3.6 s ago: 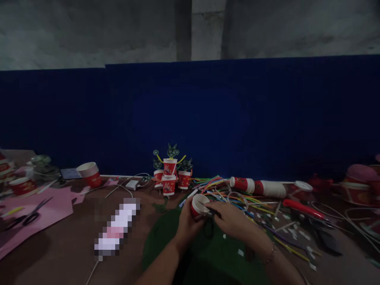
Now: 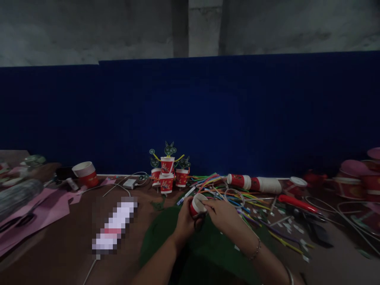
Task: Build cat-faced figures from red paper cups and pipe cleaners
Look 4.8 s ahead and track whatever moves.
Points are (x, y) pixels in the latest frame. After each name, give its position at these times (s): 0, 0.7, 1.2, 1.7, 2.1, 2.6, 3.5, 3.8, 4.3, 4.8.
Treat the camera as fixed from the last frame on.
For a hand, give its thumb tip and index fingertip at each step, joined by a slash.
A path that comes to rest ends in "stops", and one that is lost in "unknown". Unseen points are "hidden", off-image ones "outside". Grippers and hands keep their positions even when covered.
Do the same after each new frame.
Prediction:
red paper cup: hidden (198, 205) (201, 210) (189, 200) (195, 197) (191, 198) stops
right hand: (207, 206)/(200, 204) (206, 204)/(199, 204) (207, 205)/(202, 205) (215, 205)/(205, 199) (220, 211)/(211, 204) (182, 158)/(182, 161) (173, 153)/(170, 156) (177, 153)/(175, 158) (176, 152)/(174, 155) (177, 152)/(174, 154)

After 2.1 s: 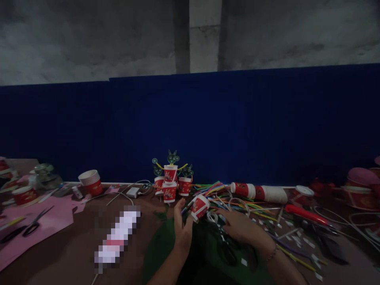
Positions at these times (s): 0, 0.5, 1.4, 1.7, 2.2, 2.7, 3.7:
left hand: (189, 213)/(183, 201) (159, 165)/(151, 167) (170, 162)/(167, 161) (161, 158)/(163, 158) (167, 158)/(168, 157) (169, 159)/(171, 158) (170, 161)/(170, 158)
right hand: (225, 222)/(216, 215) (186, 166)/(185, 169) (177, 162)/(174, 164) (180, 161)/(179, 167) (180, 160)/(177, 163) (180, 160)/(177, 162) (178, 160)/(176, 159)

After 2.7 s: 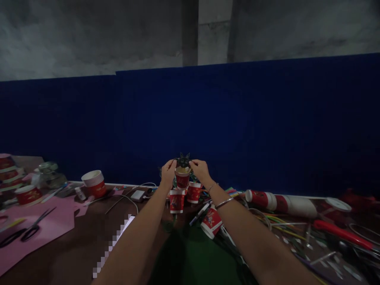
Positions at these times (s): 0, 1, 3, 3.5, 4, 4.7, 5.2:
red paper cup: (211, 222) (211, 222) (211, 222) (221, 217) (224, 220) (224, 223) (224, 223)
wooden stick: hidden hidden hidden hidden hidden (277, 254) (266, 229)
right hand: (190, 162)/(187, 164) (188, 162)/(185, 160) (200, 183)/(201, 179) (246, 208)/(241, 209) (238, 217)/(232, 208) (260, 227)/(257, 228) (265, 225)/(253, 221)

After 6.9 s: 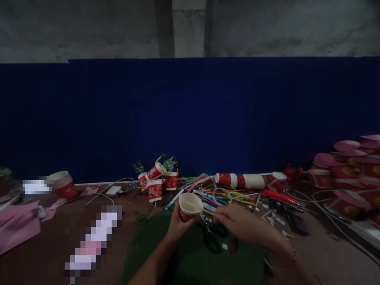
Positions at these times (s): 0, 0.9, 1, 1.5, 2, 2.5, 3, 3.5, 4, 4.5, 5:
red paper cup: (190, 207) (201, 222) (200, 216) (210, 226) (211, 227) (203, 219) (203, 217) (205, 219) stops
wooden stick: (213, 214) (192, 205) (189, 205) (191, 203) (213, 188) (241, 173) (199, 189) (197, 189) (195, 192) (196, 191) (192, 199)
left hand: (197, 216)/(187, 197) (210, 237)/(205, 210) (207, 229)/(201, 207) (216, 243)/(213, 215) (217, 245)/(208, 211) (209, 231)/(202, 208) (211, 231)/(202, 206) (212, 234)/(203, 207) stops

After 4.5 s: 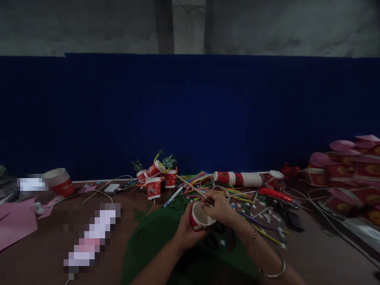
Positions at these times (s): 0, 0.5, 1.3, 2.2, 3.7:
red paper cup: (202, 216) (204, 217) (192, 205) (193, 205) (176, 197)
wooden stick: (195, 188) (191, 196) (198, 189) (198, 188) hidden
left hand: (211, 230)/(202, 204) (211, 231)/(202, 205) (195, 212)/(184, 196) (196, 213)/(186, 196) (169, 194)/(183, 201)
right hand: (205, 206)/(203, 206) (206, 205)/(205, 207) (202, 207)/(208, 212) (202, 204)/(208, 208) (196, 227)/(185, 208)

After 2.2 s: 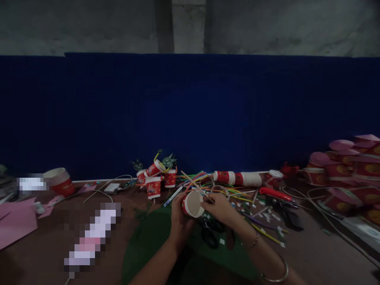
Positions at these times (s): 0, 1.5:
red paper cup: (193, 204) (176, 197)
left hand: (196, 212)/(186, 196) (169, 194)/(183, 200)
right hand: (202, 203)/(208, 208) (196, 226)/(185, 207)

